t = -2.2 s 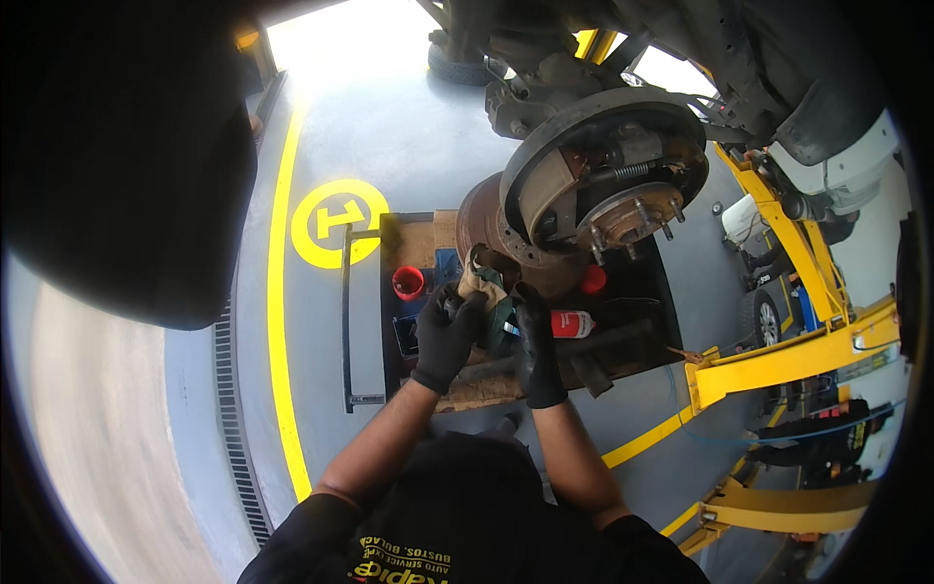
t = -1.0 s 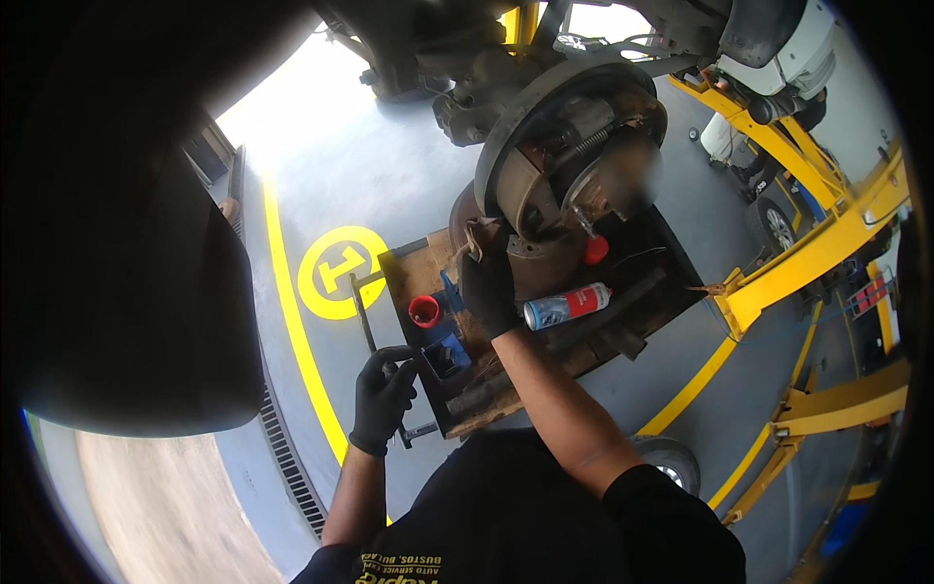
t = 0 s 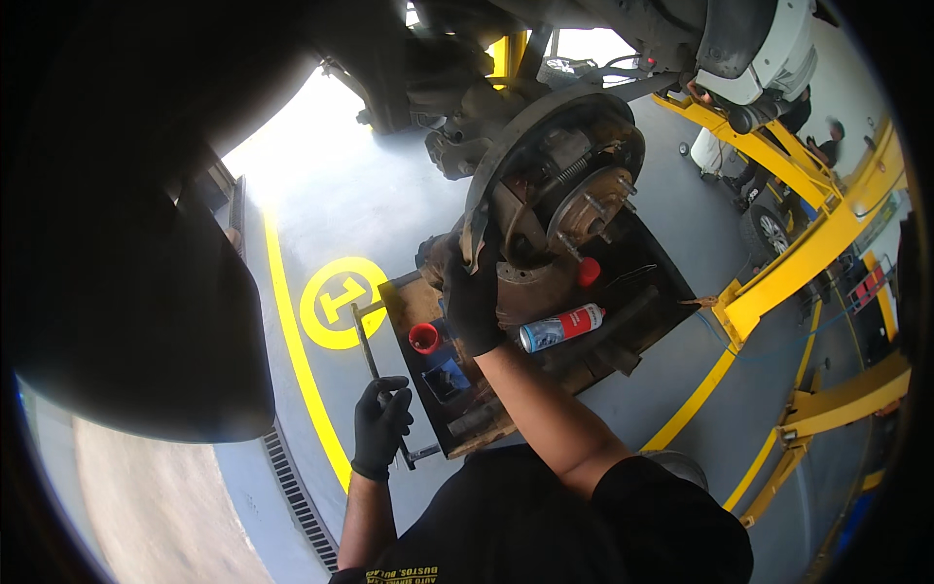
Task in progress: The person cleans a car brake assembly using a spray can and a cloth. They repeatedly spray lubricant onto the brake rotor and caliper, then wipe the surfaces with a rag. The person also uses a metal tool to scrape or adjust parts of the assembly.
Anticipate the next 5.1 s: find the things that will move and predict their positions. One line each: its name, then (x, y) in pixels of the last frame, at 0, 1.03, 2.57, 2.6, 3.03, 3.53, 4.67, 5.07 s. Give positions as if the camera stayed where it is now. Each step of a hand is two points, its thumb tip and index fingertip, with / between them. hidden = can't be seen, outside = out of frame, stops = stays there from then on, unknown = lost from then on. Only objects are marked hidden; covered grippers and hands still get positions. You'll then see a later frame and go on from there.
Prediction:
dirty beige rag: (442, 258) (633, 163) (507, 121) (528, 101) (553, 251) (560, 354) (526, 87) (532, 83)
left hand: (405, 392)/(406, 383) (527, 322)/(523, 326) (513, 351)/(507, 350) (502, 359)/(497, 357) (426, 388)/(426, 383) (438, 388)/(440, 386) (462, 350)/(460, 347) (424, 344)/(426, 345)
right hand: (458, 256)/(470, 235) (631, 185)/(631, 170) (534, 126)/(522, 116) (549, 115)/(534, 105) (475, 330)/(476, 326) (571, 344)/(572, 333) (617, 69)/(606, 62) (585, 82)/(569, 64)

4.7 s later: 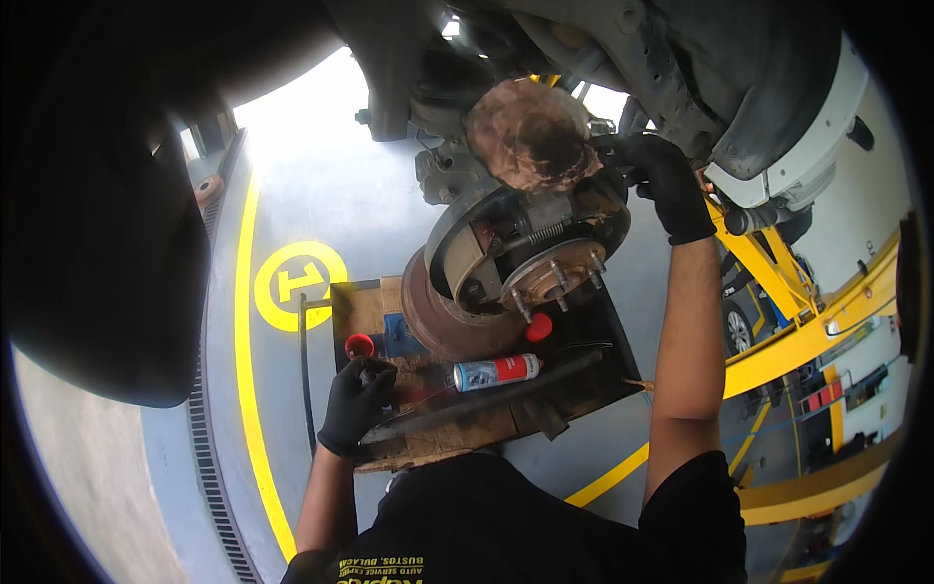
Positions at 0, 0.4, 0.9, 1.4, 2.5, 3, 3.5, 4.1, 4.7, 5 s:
dirty beige rag: (531, 134) (537, 132) (546, 129) (558, 124) (478, 151) (518, 177) (584, 152) (495, 208) (395, 278) (381, 251)
left hand: (391, 375)/(390, 372) (356, 358)/(358, 359) (439, 189)/(432, 211) (511, 169)/(523, 136) (328, 369)/(322, 369) (375, 352)/(369, 348) (356, 352)/(357, 355) (418, 390)/(415, 382) (393, 428)/(388, 419) (377, 435)/(377, 429)
right hand: (628, 143)/(619, 132) (589, 148)/(579, 126) (593, 188)/(596, 158) (559, 69)/(546, 37) (461, 182)/(469, 171) (541, 189)/(509, 158) (607, 173)/(595, 146) (526, 295)/(516, 282) (415, 275)/(391, 253) (387, 282)/(408, 254)

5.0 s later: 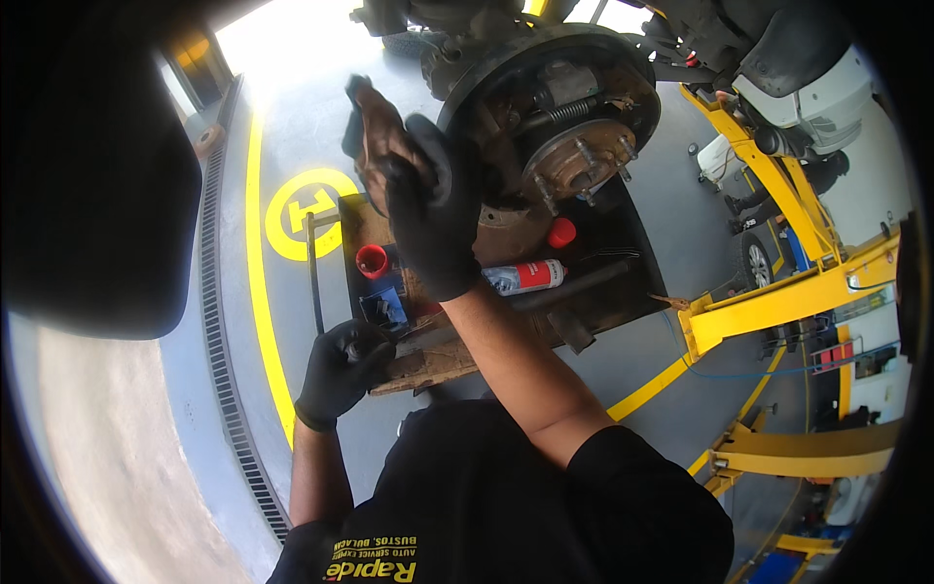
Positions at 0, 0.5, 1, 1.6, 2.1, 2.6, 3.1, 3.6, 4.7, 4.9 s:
dirty beige rag: (382, 136) (435, 139) (555, 338) (509, 230) (543, 296) (476, 300) (431, 363) (442, 374) stops
small thin applicator tool: hidden hidden hidden hidden hidden hidden hidden hidden (605, 232) (620, 188)
left hand: (389, 349)/(389, 343) (402, 343)/(400, 338) (460, 344)/(456, 335) (502, 352)/(499, 327) (537, 329)/(507, 301) (496, 309)/(473, 302) (424, 365)/(397, 341) (383, 348)/(356, 305) (486, 266)/(481, 229) (534, 210)/(529, 186)
right hand: (390, 169)/(414, 137) (445, 191)/(437, 168) (574, 335)/(575, 332) (513, 225)/(512, 216) (564, 276)/(553, 269) (545, 316)/(507, 308) (475, 318)/(464, 308) (394, 324)/(386, 312) (606, 255)/(613, 239) (625, 218)/(638, 198)

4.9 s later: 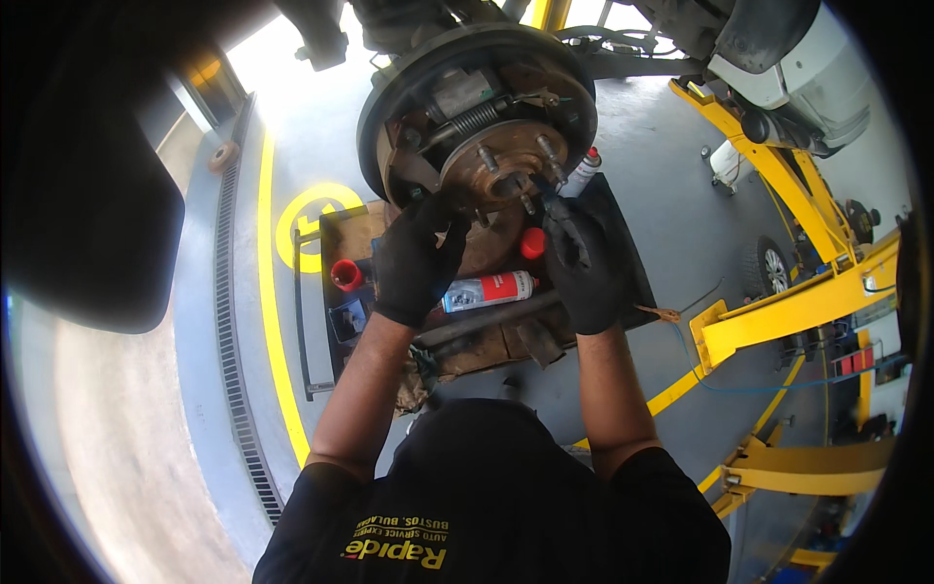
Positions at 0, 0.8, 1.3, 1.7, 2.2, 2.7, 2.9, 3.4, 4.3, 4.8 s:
small thin applicator tool: (544, 193) (529, 187) (528, 187) (522, 185) (535, 182) (527, 193) (523, 188) (528, 189) (529, 193) (541, 184)
left hand: (461, 223)/(454, 199) (470, 193)/(478, 177) (482, 187)/(490, 170) (464, 197)/(464, 175) (454, 211)/(461, 196) (485, 186)/(491, 160) (467, 215)/(462, 179) (456, 214)/(474, 166) (453, 216)/(483, 168) (484, 185)/(519, 156)
right hand: (556, 225)/(563, 201) (539, 216)/(541, 193) (544, 212)/(549, 193) (543, 209)/(547, 191) (546, 211)/(548, 189) (536, 209)/(536, 187) (536, 210)/(539, 191) (547, 202)/(555, 184) (548, 198)/(554, 184) (538, 202)/(541, 186)

